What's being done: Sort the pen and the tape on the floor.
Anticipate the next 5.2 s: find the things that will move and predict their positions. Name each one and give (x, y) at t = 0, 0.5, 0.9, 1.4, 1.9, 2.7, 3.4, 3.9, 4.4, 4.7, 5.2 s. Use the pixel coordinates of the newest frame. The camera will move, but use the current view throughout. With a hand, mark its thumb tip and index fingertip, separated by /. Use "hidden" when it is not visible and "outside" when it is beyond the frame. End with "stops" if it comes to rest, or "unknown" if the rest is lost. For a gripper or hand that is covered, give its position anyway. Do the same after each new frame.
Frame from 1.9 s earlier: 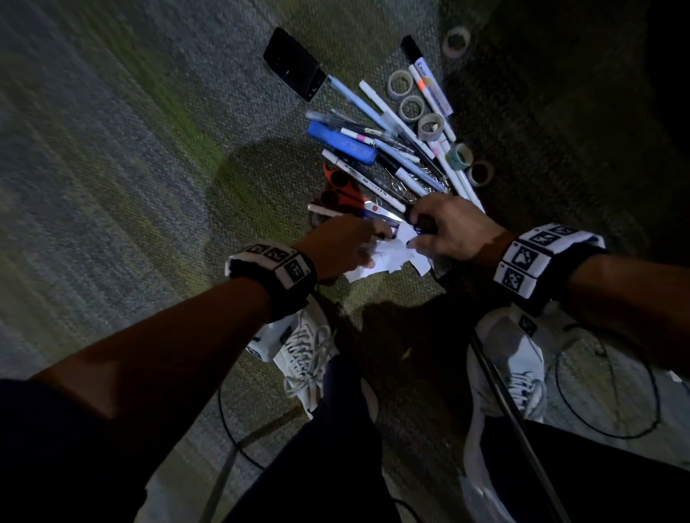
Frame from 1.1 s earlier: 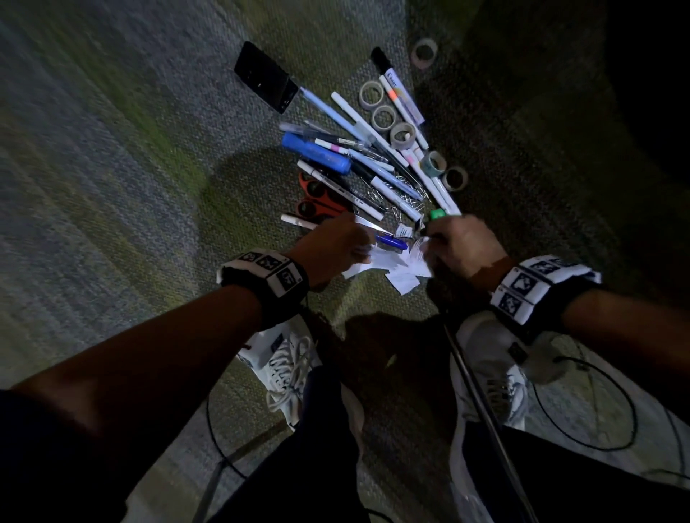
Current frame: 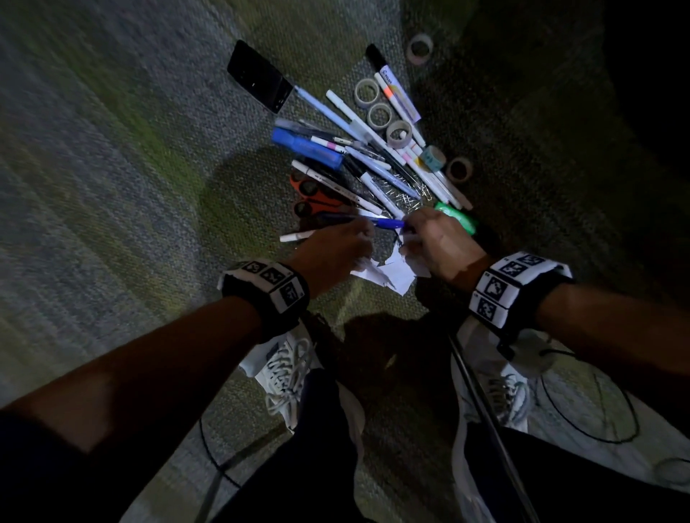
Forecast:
bunch of torn paper scraps: (392, 270) (389, 265) (391, 271) (379, 273) (397, 152) outside hidden hidden hidden hidden outside
small white paper scrap: hidden hidden hidden hidden (308, 256) (308, 256) (308, 256) (316, 261) (323, 238) (310, 89) outside
long white paper scrap: hidden hidden hidden hidden (417, 253) (417, 253) (417, 253) (417, 253) (399, 209) (421, 56) outside
left hand: (356, 262)/(362, 273) (355, 254)/(354, 249) (364, 259)/(373, 256) (350, 257)/(363, 260) (324, 134)/(322, 139) outside (308, 203)/(306, 215) (304, 238)/(309, 243) (319, 236)/(320, 232) (322, 78)/(305, 112) outside
right hand: (411, 248)/(408, 236) (393, 240)/(389, 222) (407, 266)/(407, 250) (402, 274)/(393, 272) (406, 140)/(425, 136) outside (366, 192)/(360, 198) (420, 240)/(389, 229) (413, 203)/(411, 196) (422, 69)/(429, 68) outside

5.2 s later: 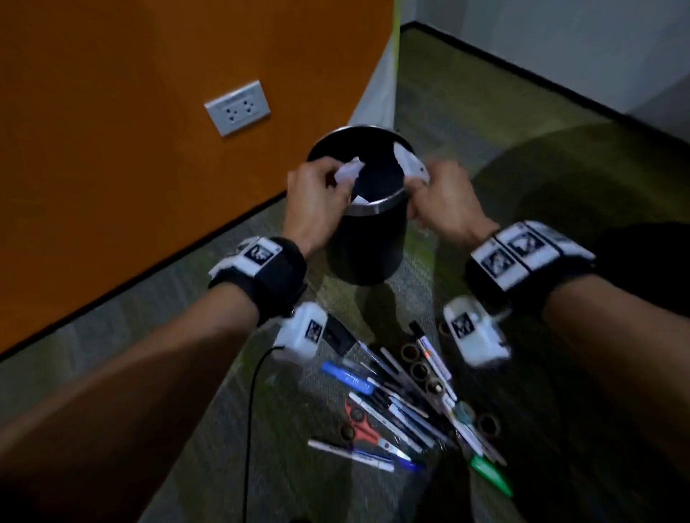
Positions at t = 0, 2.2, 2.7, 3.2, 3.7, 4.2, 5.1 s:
bunch of white markers with black-capped marker: (440, 372) (470, 416) (447, 410) (456, 414) (453, 415) (453, 415) (467, 396)
bunch of white, pale blue and black pens: (399, 418) (399, 418) (399, 418) (405, 433) (412, 433) (421, 423) (398, 353)
left hand: (354, 169)/(354, 171) (420, 389)/(428, 385) (398, 395)/(417, 395) (388, 417)/(397, 409) (384, 431)/(409, 420) (402, 417)/(400, 423) (410, 368)/(407, 352)
right hand: (411, 174)/(411, 191) (470, 417)/(468, 420) (450, 437)/(460, 423) (448, 419)/(452, 428) (451, 435)/(447, 429) (451, 430)/(448, 426) (452, 406)/(450, 402)

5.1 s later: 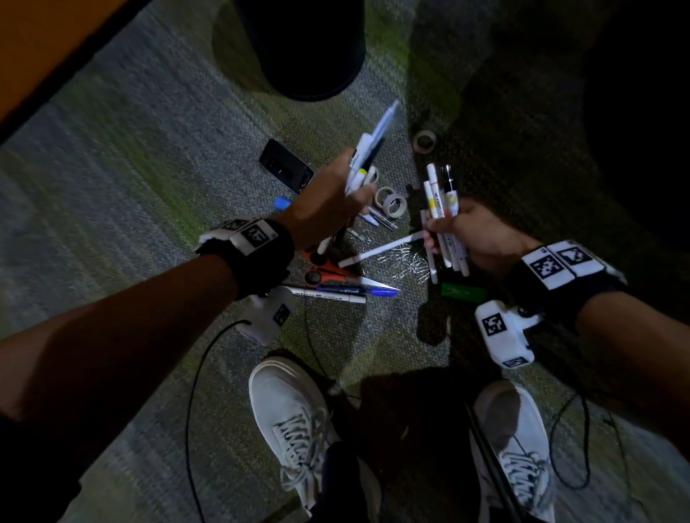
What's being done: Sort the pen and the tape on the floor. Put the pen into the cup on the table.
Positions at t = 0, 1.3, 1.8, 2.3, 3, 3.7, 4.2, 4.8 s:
bunch of white and clear pens: hidden hidden hidden hidden hidden (314, 307) (333, 302) (373, 197)
bunch of white pens with pink band: hidden hidden hidden hidden hidden (415, 250) (377, 254) (425, 230)

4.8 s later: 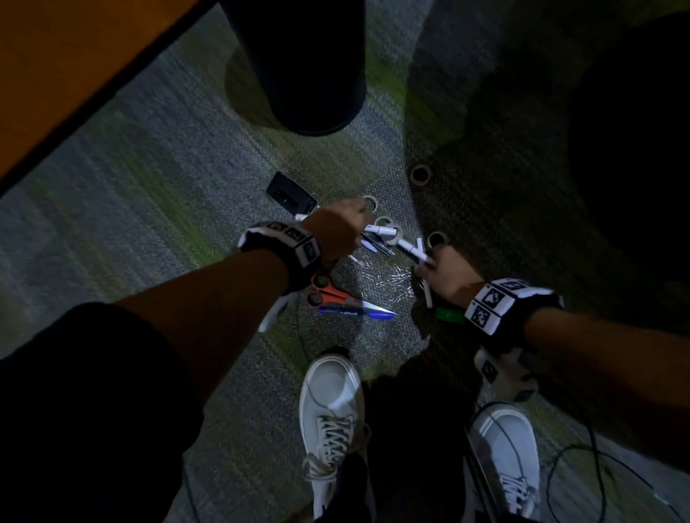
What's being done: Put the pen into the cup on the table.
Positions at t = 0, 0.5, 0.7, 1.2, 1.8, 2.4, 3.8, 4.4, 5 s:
bunch of white and clear pens: (372, 231) (369, 241) (363, 217) (299, 246) (354, 320) (302, 247) hidden hidden hidden
bunch of white pens with pink band: (420, 259) (412, 238) (418, 210) (412, 219) (405, 228) (432, 218) hidden hidden hidden
white tape roll: (370, 204) (364, 212) (380, 204) (384, 196) stops
left hand: (346, 236)/(350, 234) (350, 234)/(351, 231) (344, 221)/(340, 222) (305, 258)/(314, 246) (340, 325)/(340, 317) (300, 255)/(296, 239) unknown
right hand: (416, 269)/(425, 265) (415, 252)/(423, 252) (409, 229)/(410, 229) (328, 253)/(340, 245) (398, 241)/(398, 238) (427, 234)/(424, 237) unknown

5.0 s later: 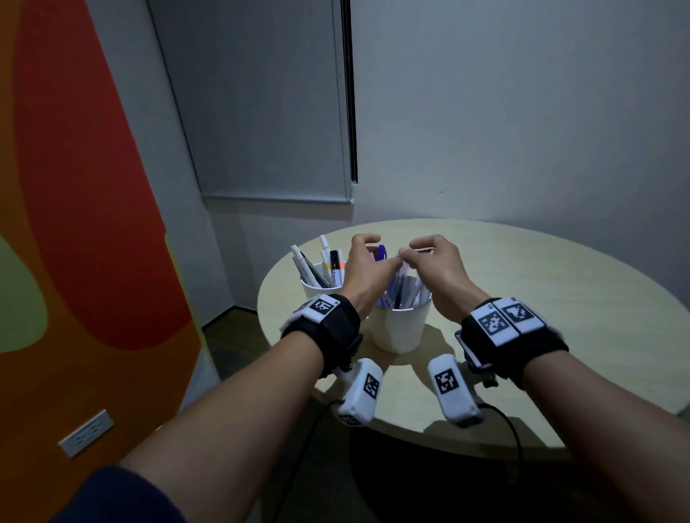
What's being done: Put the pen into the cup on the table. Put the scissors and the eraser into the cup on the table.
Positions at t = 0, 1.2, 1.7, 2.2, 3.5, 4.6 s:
bunch of white and clear pens: (388, 291) hidden hidden hidden hidden (369, 291)
red-handled scissors: outside outside outside outside (151, 479) (324, 265)
green highlighter: outside outside outside outside (231, 471) (408, 287)
black rectangular eraser: outside outside outside outside (170, 491) (366, 242)
left hand: (402, 257)/(380, 239) outside outside outside (181, 480)/(172, 484) (359, 231)/(352, 241)
right hand: (403, 249)/(410, 245) outside outside outside (217, 469)/(224, 463) (411, 279)/(406, 284)

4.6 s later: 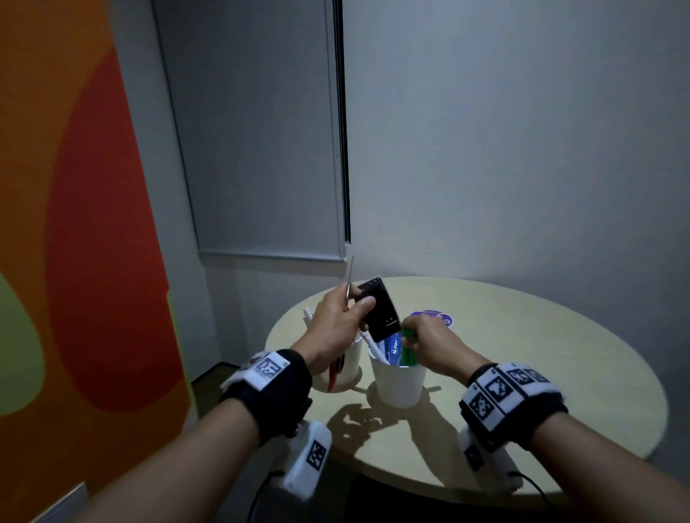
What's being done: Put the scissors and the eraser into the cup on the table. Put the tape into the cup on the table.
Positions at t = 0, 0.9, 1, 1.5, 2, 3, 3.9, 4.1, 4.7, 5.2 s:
red-handled scissors: (343, 329) (363, 335) (373, 332) (368, 317) (381, 335) (365, 350) hidden hidden hidden hidden
black rectangular eraser: (377, 308) (402, 322) (403, 316) (418, 314) (411, 338) (396, 356) hidden hidden hidden hidden
left hand: (370, 298)/(364, 306) (399, 296)/(396, 306) (397, 289)/(397, 296) (372, 296)/(377, 292) (394, 328)/(387, 326) (228, 367)/(224, 383) outside outside outside outside
right hand: (412, 338)/(408, 342) (410, 310)/(405, 303) (413, 306)/(408, 298) (440, 314)/(430, 297) (427, 334)/(424, 322) (234, 412)/(228, 419) outside outside outside outside

